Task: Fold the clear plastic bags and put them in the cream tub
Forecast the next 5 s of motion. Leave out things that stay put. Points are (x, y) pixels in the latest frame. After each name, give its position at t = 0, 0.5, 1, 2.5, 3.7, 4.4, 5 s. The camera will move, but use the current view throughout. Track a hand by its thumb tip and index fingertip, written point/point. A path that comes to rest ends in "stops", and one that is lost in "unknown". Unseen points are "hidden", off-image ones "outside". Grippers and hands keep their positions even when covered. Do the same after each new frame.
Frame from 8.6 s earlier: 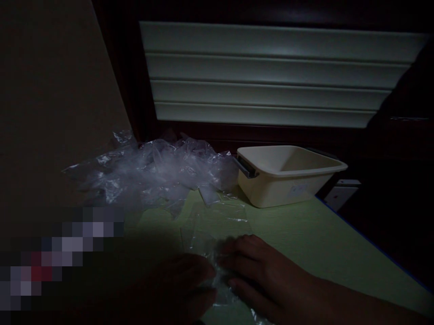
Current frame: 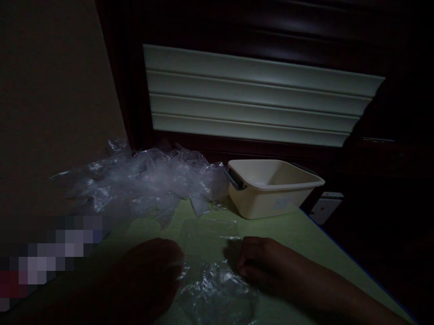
clear plastic bag: (214, 273) (214, 277) (217, 279) (214, 275) (219, 276) (221, 279) (219, 280)
right hand: (243, 271)/(240, 284) (244, 277)/(234, 276) (252, 273)/(239, 276) (227, 234)/(223, 223) (234, 238)/(234, 234) (241, 236)/(239, 240) (243, 237)/(238, 243)

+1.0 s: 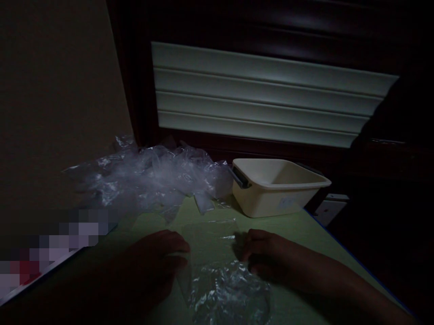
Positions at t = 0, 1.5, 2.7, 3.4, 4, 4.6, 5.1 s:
left hand: (168, 266)/(186, 267) (186, 234)/(200, 226) (188, 235)/(189, 241) (183, 236)/(189, 243) (180, 240)/(187, 250) (183, 234)/(190, 239) (182, 235)/(188, 240)
right hand: (255, 270)/(242, 272) (230, 231)/(226, 220) (237, 235)/(237, 231) (244, 234)/(242, 237) (246, 234)/(241, 240) (243, 232)/(240, 236) (246, 235)/(241, 238)

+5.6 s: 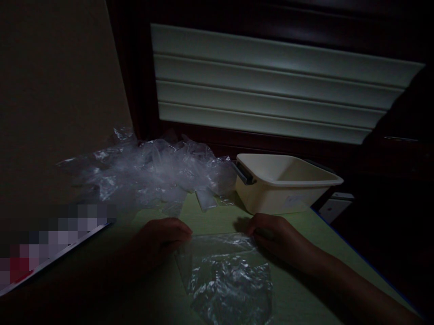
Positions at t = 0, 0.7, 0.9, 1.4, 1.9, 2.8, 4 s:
clear plastic bag: (227, 275) (229, 274) (229, 272) (227, 277) (230, 270) (229, 272) (223, 261)
left hand: (181, 237)/(189, 245) (175, 250)/(195, 248) (179, 255)/(191, 256) (181, 253)/(187, 261) (183, 253)/(188, 260) (182, 249)/(193, 249) (189, 235)/(188, 242)
right hand: (254, 235)/(249, 241) (251, 238)/(243, 244) (253, 235)/(244, 240) (204, 244)/(197, 246) (253, 239)/(242, 242) (245, 235)/(246, 239) (246, 244)/(247, 236)

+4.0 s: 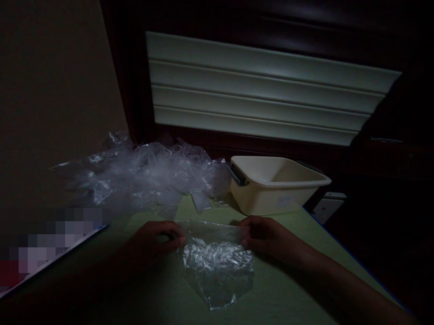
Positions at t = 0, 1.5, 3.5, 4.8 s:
clear plastic bag: (217, 262) (214, 266) (207, 265) (213, 264)
left hand: (184, 238)/(183, 244) (179, 239)/(184, 249) (166, 286)/(188, 263) (174, 275)/(188, 276)
right hand: (239, 245)/(240, 237) (243, 241)/(242, 246) (217, 322)/(199, 272) (264, 310)/(244, 256)

